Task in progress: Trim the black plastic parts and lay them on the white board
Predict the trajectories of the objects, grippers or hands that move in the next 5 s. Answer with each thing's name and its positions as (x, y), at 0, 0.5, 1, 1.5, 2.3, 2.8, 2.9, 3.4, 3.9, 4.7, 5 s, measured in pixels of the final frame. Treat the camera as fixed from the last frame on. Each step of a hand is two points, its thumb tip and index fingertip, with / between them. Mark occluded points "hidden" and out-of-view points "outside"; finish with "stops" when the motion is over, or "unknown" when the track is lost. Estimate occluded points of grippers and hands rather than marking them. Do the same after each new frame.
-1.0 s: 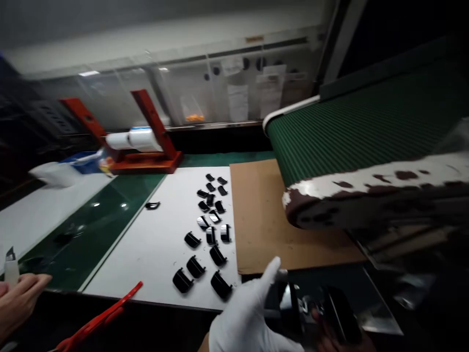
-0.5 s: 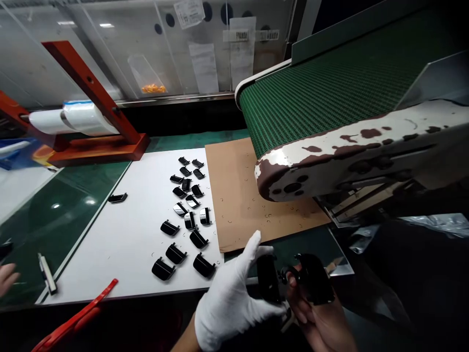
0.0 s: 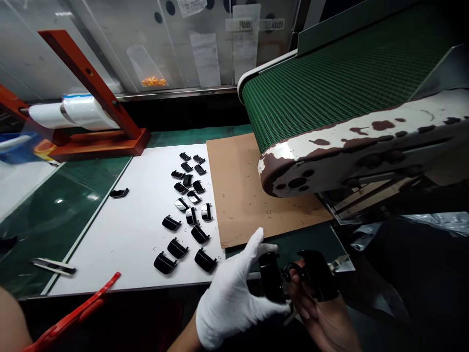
glossy black plastic cover: (271, 278) (268, 274) (269, 279) (276, 290) (274, 297) (289, 320) (292, 315) (280, 306) (268, 312) (272, 257) (252, 223)
glossy black plastic cover: (320, 275) (318, 276) (319, 284) (333, 290) (325, 298) (329, 307) (327, 303) (329, 300) (326, 294) (321, 285) (323, 284)
curved black plastic runner: (293, 271) (291, 270) (292, 275) (302, 283) (295, 289) (304, 303) (305, 300) (300, 291) (329, 298) (378, 310) (352, 286)
cream-handled trimming knife: (317, 291) (324, 287) (329, 293) (337, 297) (333, 303) (311, 285) (309, 285) (335, 307) (308, 312) (372, 339) (369, 310)
left hand: (288, 315)/(261, 228) (286, 310)/(262, 226) (286, 314)/(268, 229) (300, 339)/(266, 233) (293, 327)/(283, 250) outside/(276, 265) outside/(279, 263) (313, 338)/(299, 282) (276, 346)/(280, 317) (282, 277)/(287, 239) (257, 233)/(257, 209)
right hand: (302, 271)/(298, 266) (306, 274)/(295, 265) (300, 296)/(295, 278) (310, 285)/(305, 282) (315, 295)/(310, 284) (293, 285)/(283, 299) (291, 287)/(282, 295) (314, 300)/(309, 282) (283, 310)/(298, 325) (377, 301)/(381, 310) (349, 288)/(342, 293)

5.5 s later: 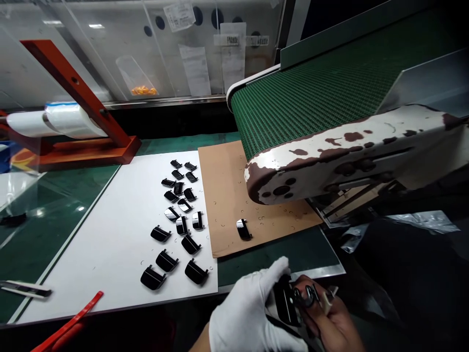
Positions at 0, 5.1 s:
glossy black plastic cover: (243, 230) (284, 310)
left hand: outside/(287, 257) outside/(260, 237)

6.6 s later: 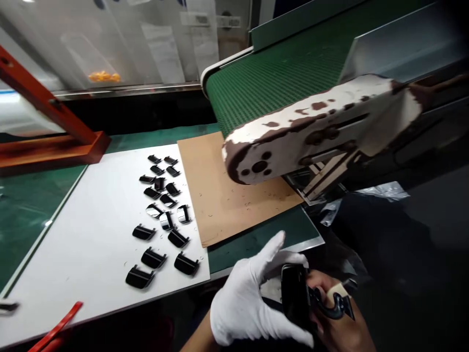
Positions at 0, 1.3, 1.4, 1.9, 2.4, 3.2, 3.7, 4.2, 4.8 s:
glossy black plastic cover: (295, 295) (266, 297) (267, 301) (288, 301) (293, 289) (287, 244) (287, 282) (284, 294) (283, 291)
curved black plastic runner: (330, 305) (279, 286) (281, 292) (303, 294) hidden hidden hidden hidden hidden
cream-handled trimming knife: (336, 293) (316, 302) (318, 302) (329, 287) (315, 267) (428, 254) (322, 273) (296, 270) (294, 271)
left hand: outside/(283, 229) (267, 301)/(271, 265) (266, 304)/(270, 269) (290, 308)/(305, 276) (297, 293)/(318, 271) (282, 251)/(295, 224) (322, 319)/(294, 244) (313, 331)/(292, 250) (314, 325)/(285, 238)
right hand: (315, 287)/(304, 305) (277, 287)/(275, 289) (278, 289)/(277, 294) (296, 289)/(297, 287) (291, 259)/(287, 268) (398, 241)/(407, 240) (335, 285)/(314, 279) outside/(292, 284) (298, 347)/(296, 286)

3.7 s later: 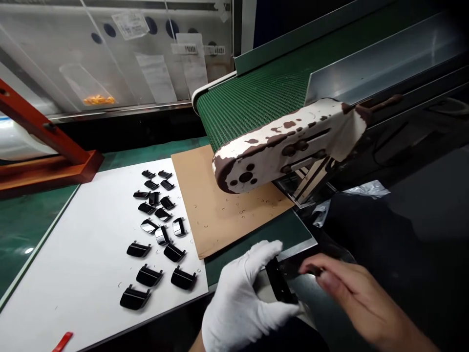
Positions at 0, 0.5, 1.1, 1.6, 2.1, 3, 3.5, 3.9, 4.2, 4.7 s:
glossy black plastic cover: (278, 281) (277, 293) (276, 290) (277, 288) (277, 287) (268, 282) (268, 278) (278, 295) stops
cream-handled trimming knife: (311, 270) (287, 270) (284, 270) (286, 276) (287, 277) (289, 274) (287, 264) (286, 273) (286, 274) (284, 279)
left hand: (310, 312)/(282, 245) (305, 325)/(282, 251) (304, 318)/(275, 240) (304, 318)/(275, 243) (303, 317)/(274, 244) (294, 319)/(259, 237) (289, 303)/(258, 232) (302, 332)/(276, 238) (300, 332)/(274, 239) (301, 329)/(275, 241)
right hand: (321, 279)/(305, 278) (284, 347)/(285, 284) (287, 337)/(289, 286) (289, 332)/(289, 288) (289, 325)/(291, 292) (291, 277)/(289, 287) (290, 333)/(282, 275) outside/(276, 283) outside/(274, 281) (289, 343)/(279, 286)

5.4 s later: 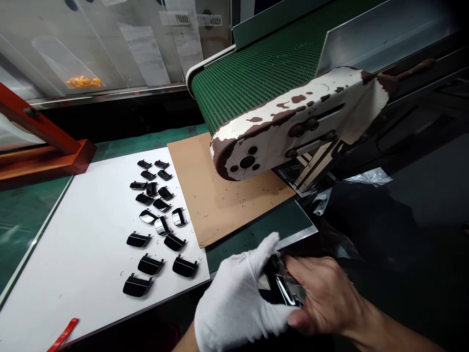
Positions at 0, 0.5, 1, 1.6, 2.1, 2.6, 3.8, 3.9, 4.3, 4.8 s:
glossy black plastic cover: (280, 285) (276, 278) (273, 276) (277, 273) (265, 254) (271, 258) (275, 267) (277, 268) (278, 268) (264, 249)
cream-handled trimming knife: (289, 276) (288, 277) (286, 277) (291, 278) (311, 278) (305, 273) (307, 273) (307, 270) (308, 263) (313, 266)
left hand: (305, 311)/(279, 234) (296, 304)/(271, 233) (294, 304)/(269, 231) (295, 300)/(275, 227) (280, 266)/(256, 218) (279, 278)/(257, 227) (276, 290)/(275, 240) (281, 290)/(281, 243) (290, 293)/(285, 251) (270, 269)/(261, 236)
right hand: (294, 330)/(287, 286) (288, 311)/(285, 282) (282, 314)/(279, 274) (286, 306)/(288, 285) (280, 269)/(277, 266) (291, 247)/(288, 254) (287, 241)/(284, 252) (284, 240)/(282, 251) (290, 233)/(276, 245) (279, 258)/(274, 256)

